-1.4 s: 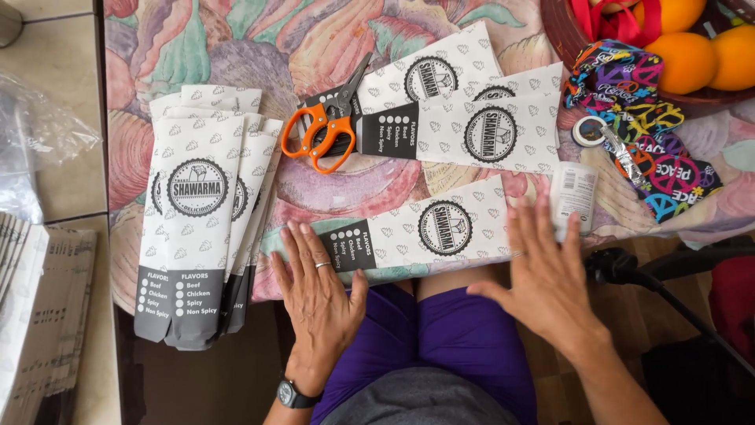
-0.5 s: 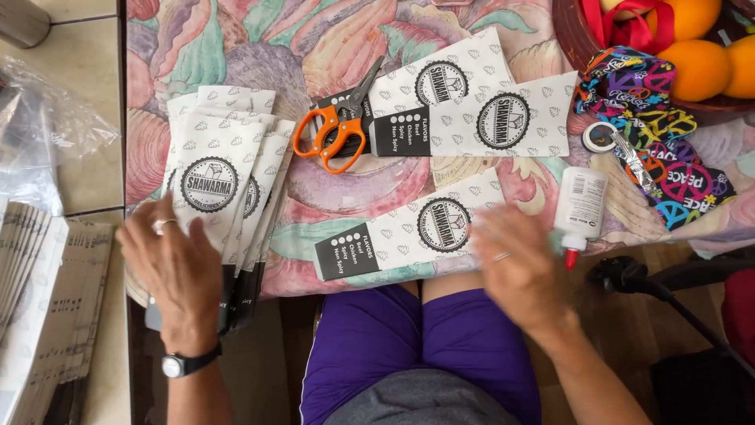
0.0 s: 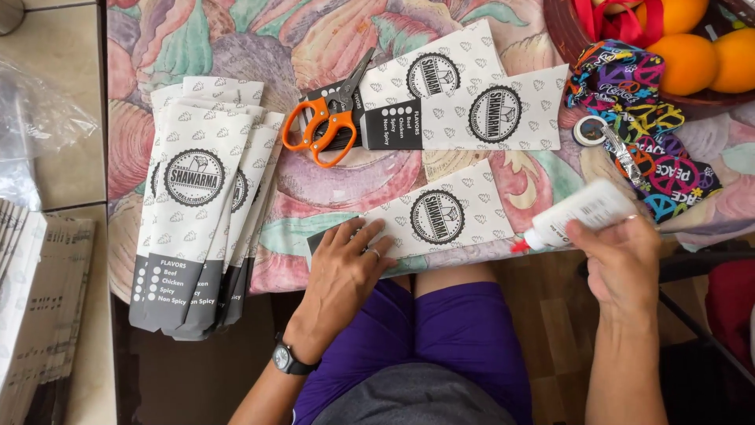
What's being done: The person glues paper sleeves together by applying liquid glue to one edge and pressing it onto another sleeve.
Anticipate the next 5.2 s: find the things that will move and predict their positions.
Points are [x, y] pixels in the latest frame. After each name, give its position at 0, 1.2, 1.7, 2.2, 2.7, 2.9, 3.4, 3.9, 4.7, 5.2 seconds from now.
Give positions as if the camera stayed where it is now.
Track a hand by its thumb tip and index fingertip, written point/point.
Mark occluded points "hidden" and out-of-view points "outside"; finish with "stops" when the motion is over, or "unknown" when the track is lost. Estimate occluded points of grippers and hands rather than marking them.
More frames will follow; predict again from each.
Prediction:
white glue bottle with red tip: [580, 216] [497, 246] [367, 262] [566, 202] stops
shawarma paper sleeve: [413, 223] [417, 223] [420, 220] [413, 228] [414, 227] [413, 227] [413, 227] [411, 225] [412, 225] [414, 240]
left hand: [390, 257]/[388, 240] [369, 225]/[359, 227] [370, 219]/[364, 220] [381, 261]/[380, 260] [359, 264]/[365, 263] [358, 265]/[365, 264] [356, 268]/[370, 264] [363, 273]/[374, 264] [386, 250]/[359, 205] [398, 266]/[346, 211]
right hand: [565, 228]/[582, 211] [485, 254]/[515, 239] [359, 277]/[381, 249] [574, 193]/[605, 168] [478, 245]/[471, 249] [479, 244]/[472, 248] [474, 241]/[473, 246] [448, 237]/[447, 233] [429, 257]/[447, 182] [426, 280]/[458, 189]

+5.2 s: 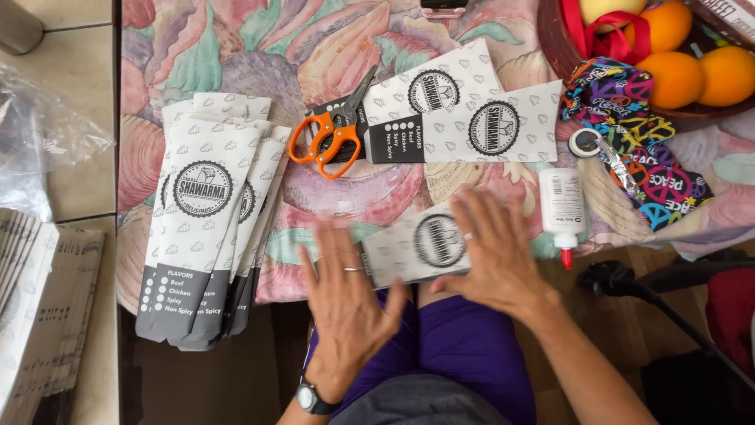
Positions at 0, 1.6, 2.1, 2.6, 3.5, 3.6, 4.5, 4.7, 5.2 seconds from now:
white glue bottle with red tip: [562, 209] [562, 209] [562, 209] [562, 209] [555, 246] [548, 247] [465, 257] [442, 260] [379, 268]
shawarma paper sleeve: [414, 247] [216, 203] stops
shawarma paper sleeve: [466, 131] [409, 226] [410, 223] [412, 226] [421, 233] [420, 233] [420, 231] [424, 228] [427, 225]
left hand: [399, 272]/[349, 218] [410, 256]/[406, 234] [408, 247]/[405, 229] [397, 255]/[395, 237] [389, 237]/[382, 237] [387, 237]/[381, 237] [380, 228]/[374, 227] stops

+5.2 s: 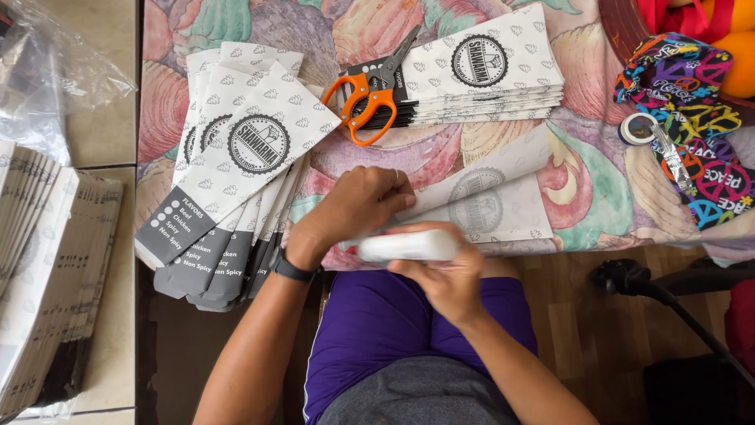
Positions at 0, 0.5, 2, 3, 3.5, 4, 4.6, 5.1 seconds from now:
white glue bottle with red tip: [407, 247] [602, 205] [609, 203] stops
shawarma paper sleeve: [454, 207] [448, 213] [453, 217] [451, 214] [449, 215] [447, 216] [438, 234] [187, 54]
shawarma paper sleeve: [451, 68] [451, 68] [451, 68] [451, 68] [451, 68] [451, 68] [452, 68] [477, 193]
left hand: [412, 204]/[406, 204] [408, 250]/[415, 237] [414, 257]/[416, 243] [465, 227]/[458, 181] [427, 235]/[415, 185] [372, 242]/[354, 194] [438, 267]/[452, 233] [167, 122]/[164, 119]
right hand: [398, 259]/[420, 232] [611, 202]/[637, 177] [473, 243]/[497, 175] [477, 240]/[494, 169] [471, 235]/[494, 168] [506, 234]/[529, 177] [494, 115]/[479, 72] [528, 221]/[497, 212]

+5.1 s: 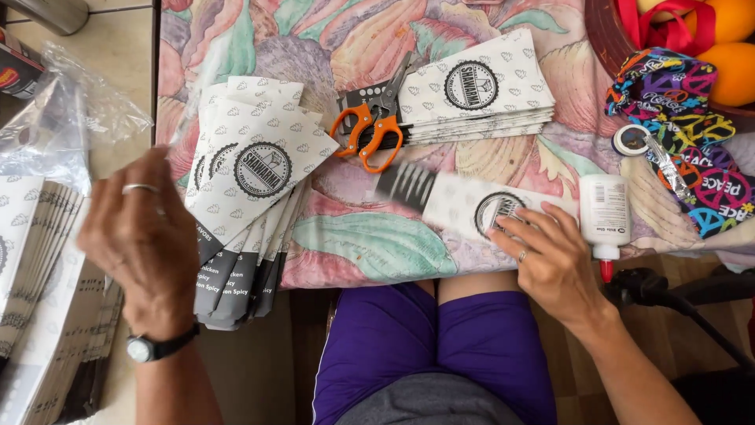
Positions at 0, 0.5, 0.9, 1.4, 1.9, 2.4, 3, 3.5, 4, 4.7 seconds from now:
white glue bottle with red tip: [604, 217] [601, 218] [603, 216] [603, 217] [603, 216] [603, 218] [670, 221] [652, 264] [642, 250] [490, 260]
shawarma paper sleeve: [244, 189] [244, 189] [244, 189] [307, 168] [290, 168] hidden hidden hidden hidden hidden
shawarma paper sleeve: [196, 94] [238, 177] [249, 189] [258, 192] [244, 180] [227, 196] stops
shawarma paper sleeve: [475, 209] [473, 221] [473, 221] [473, 221] [473, 221] [473, 221] [470, 221] [458, 230] [461, 232] [469, 227]
left hand: [178, 155]/[176, 153] [300, 193]/[288, 180] [274, 209]/[263, 195] [281, 198]/[276, 192] [268, 192]/[267, 175] [190, 162]/[184, 148] [388, 245]/[405, 217] [427, 255]/[430, 242] [418, 236]/[411, 241] [413, 215]/[408, 219]
right hand: [525, 235]/[493, 227] [615, 219]/[635, 193] [613, 219]/[631, 201] [617, 219]/[631, 200] [616, 219]/[631, 201] [613, 217]/[633, 196] [670, 232]/[693, 192] [652, 272]/[702, 263] [631, 255]/[681, 247] [480, 268]/[509, 251]

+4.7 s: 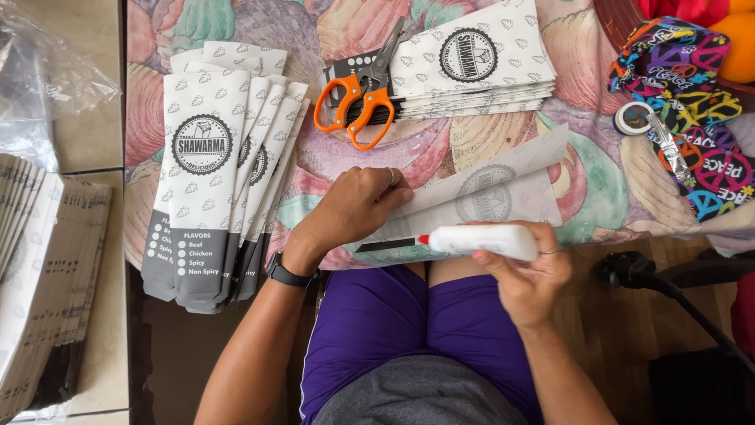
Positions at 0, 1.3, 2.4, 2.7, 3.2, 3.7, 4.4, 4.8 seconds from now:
white glue bottle with red tip: [484, 241] [633, 191] [633, 191] [633, 191] [633, 191] [626, 192] [586, 241] [641, 238]
shawarma paper sleeve: [462, 207] [445, 214] [436, 220] [374, 224] [218, 168] stops
shawarma paper sleeve: [440, 63] [440, 63] [440, 63] [444, 63] [484, 178] [471, 215] [467, 209] [468, 209]
left hand: [405, 193]/[399, 198] [397, 251]/[420, 230] [431, 260]/[436, 216] [339, 231]/[334, 221] [224, 170]/[210, 155] [438, 243]/[438, 219] [421, 218]/[412, 231] [421, 212]/[405, 219]
right hand: [473, 249]/[503, 232] [463, 273]/[468, 236] [534, 158]/[537, 147] [485, 102]/[475, 72] [503, 201]/[478, 193] [610, 205]/[654, 174] [584, 250]/[618, 237] [621, 244]/[668, 228]

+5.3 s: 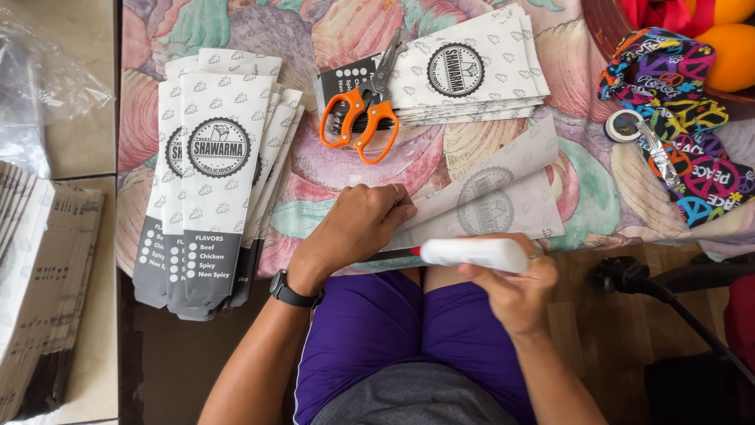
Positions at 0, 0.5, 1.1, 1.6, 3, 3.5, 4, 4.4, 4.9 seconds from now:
white glue bottle with red tip: [474, 254] [572, 220] [618, 205] [618, 205] [618, 205] [618, 205] [668, 235] [606, 251] [573, 251]
orange-handled scissors: [365, 107] [365, 107] [365, 107] [365, 107] [364, 84] stops
shawarma paper sleeve: [461, 209] [457, 215] [460, 219] [456, 220] [236, 187] stops
shawarma paper sleeve: [427, 76] [427, 76] [427, 76] [427, 76] [463, 147] [452, 215] [455, 221] stops
left hand: [408, 209]/[399, 212] [422, 236]/[411, 229] [410, 265]/[446, 235] [421, 274]/[433, 232] [350, 140]/[363, 113] [426, 252]/[428, 228] [424, 250]/[425, 237] [418, 231]/[416, 226] [417, 222]/[408, 223]
right hand: [460, 265]/[482, 245] [565, 227]/[602, 204] [476, 270]/[485, 234] [512, 261]/[547, 213] [506, 180]/[481, 175] [601, 223]/[641, 196] [642, 251]/[667, 220] [592, 259]/[630, 245] [554, 257]/[585, 244]

